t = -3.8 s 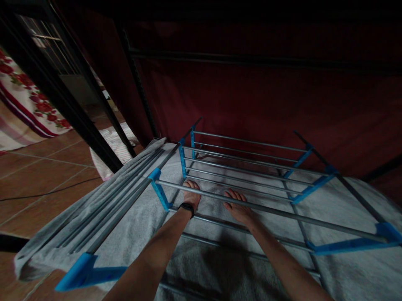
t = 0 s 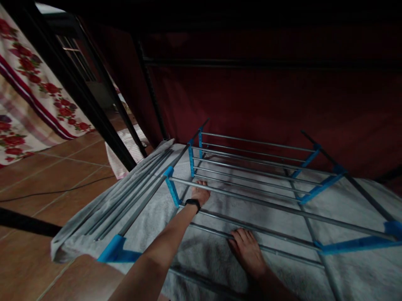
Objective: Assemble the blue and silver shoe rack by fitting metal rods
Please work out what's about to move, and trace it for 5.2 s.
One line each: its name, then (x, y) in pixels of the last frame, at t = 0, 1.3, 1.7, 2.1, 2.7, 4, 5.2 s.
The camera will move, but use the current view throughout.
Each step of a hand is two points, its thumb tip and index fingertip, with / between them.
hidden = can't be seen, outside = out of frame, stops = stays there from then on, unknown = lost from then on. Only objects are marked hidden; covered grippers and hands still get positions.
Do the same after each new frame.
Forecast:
silver metal rod: (251, 244) (258, 248) (252, 243) (258, 246) (253, 220) (246, 213) (249, 213)
left hand: (207, 189)/(206, 185) (192, 206)/(197, 203) (178, 212)/(184, 205) (172, 207)/(176, 201) (180, 211)/(176, 202) (180, 203)/(177, 199) (177, 204)/(179, 202)
right hand: (233, 240)/(230, 235) (233, 241)/(232, 239) (234, 245)/(231, 243) (239, 244)/(233, 238) (241, 218)/(236, 216) (239, 215)/(230, 210) (241, 218)/(227, 205)

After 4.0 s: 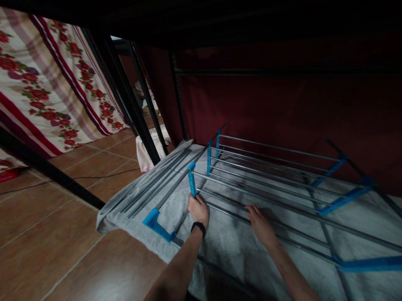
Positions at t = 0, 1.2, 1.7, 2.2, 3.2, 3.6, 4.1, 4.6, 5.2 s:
silver metal rod: (259, 215) (263, 214) (266, 214) (257, 207) (250, 202) (247, 201) (253, 202) stops
blue and silver shoe rack: (263, 197) (262, 197) (263, 197) (257, 194) (255, 190) stops
left hand: (196, 197)/(194, 193) (194, 197)/(196, 196) (194, 198)/(194, 196) (195, 191)/(185, 180) (238, 202)/(239, 199) (238, 201)/(238, 198) (241, 201)/(242, 197) stops
right hand: (251, 215)/(243, 210) (254, 217)/(240, 204) (254, 216)/(240, 202) (252, 211)/(240, 200) (249, 208)/(241, 200) (332, 247)/(323, 237) (371, 256)/(370, 253) (372, 258)/(368, 255) (371, 257)/(366, 257)

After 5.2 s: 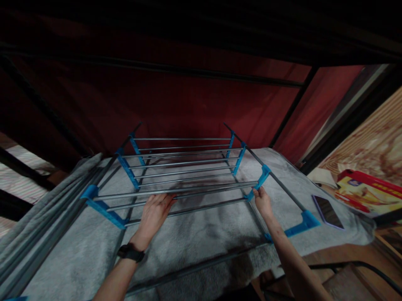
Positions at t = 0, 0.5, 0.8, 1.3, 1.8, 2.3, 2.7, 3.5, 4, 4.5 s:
left hand: (175, 201)/(175, 198) (175, 202)/(175, 198) (175, 202)/(176, 199) (176, 208)/(184, 202) (189, 196)/(196, 190) (216, 189)/(220, 184) (235, 187)/(239, 184) (242, 184)/(249, 182) (246, 179)/(253, 177) (246, 179)/(253, 176)
right hand: (254, 190)/(253, 191) (254, 195)/(258, 188) (253, 192)/(253, 184) (255, 193)/(254, 186) (260, 169)/(257, 165) (259, 194)/(261, 188) (257, 188)/(259, 181) (256, 185)/(255, 181) (260, 179)/(258, 174) (260, 180)/(258, 173)

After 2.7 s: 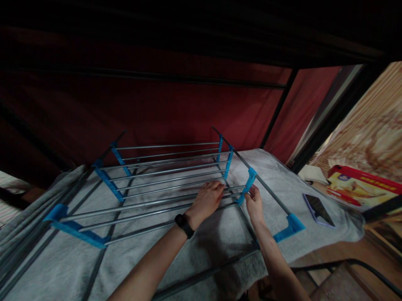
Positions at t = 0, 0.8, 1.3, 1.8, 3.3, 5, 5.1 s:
silver metal rod: (171, 209) (170, 209) (171, 208) (171, 208) (168, 210) (203, 198) (203, 198)
left hand: (222, 194)/(226, 190) (229, 189)/(237, 187) (232, 184)/(240, 181) (232, 185)/(240, 180) (234, 186)/(240, 182) (210, 148)/(212, 145) (212, 148)/(214, 145)
right hand: (246, 193)/(248, 185) (245, 189)/(244, 185) (247, 183)/(246, 178) stops

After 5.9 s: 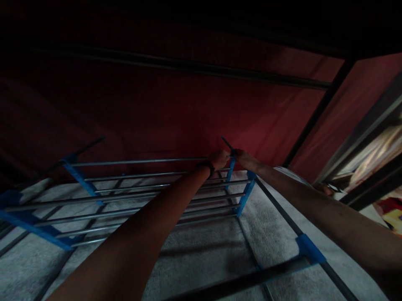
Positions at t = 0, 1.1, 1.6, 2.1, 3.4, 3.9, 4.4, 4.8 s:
blue and silver shoe rack: (160, 230) (162, 232) (162, 231) (163, 234) hidden hidden (123, 287) (123, 287)
left hand: (229, 159)/(230, 163) (228, 159)/(229, 163) (226, 161)/(228, 162) (227, 161)/(229, 162) (214, 160)/(214, 156) (201, 163)/(233, 148) outside outside

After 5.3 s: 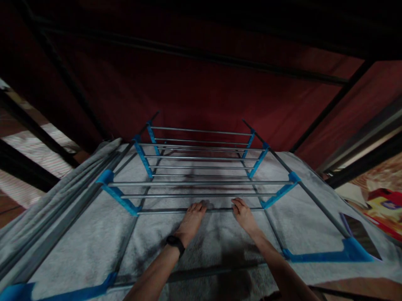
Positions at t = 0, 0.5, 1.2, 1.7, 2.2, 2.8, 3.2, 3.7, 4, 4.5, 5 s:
left hand: (197, 215)/(208, 210) (200, 215)/(208, 210) (197, 213)/(205, 208) (198, 212)/(205, 208) (197, 208)/(200, 203) (142, 203)/(134, 204) (140, 203)/(137, 204) stops
right hand: (235, 207)/(229, 201) (230, 211)/(225, 209) (230, 210)/(226, 209) (231, 210)/(226, 209) (226, 210)/(217, 209) (226, 211)/(218, 211) (227, 213)/(219, 212) (219, 212)/(220, 212) stops

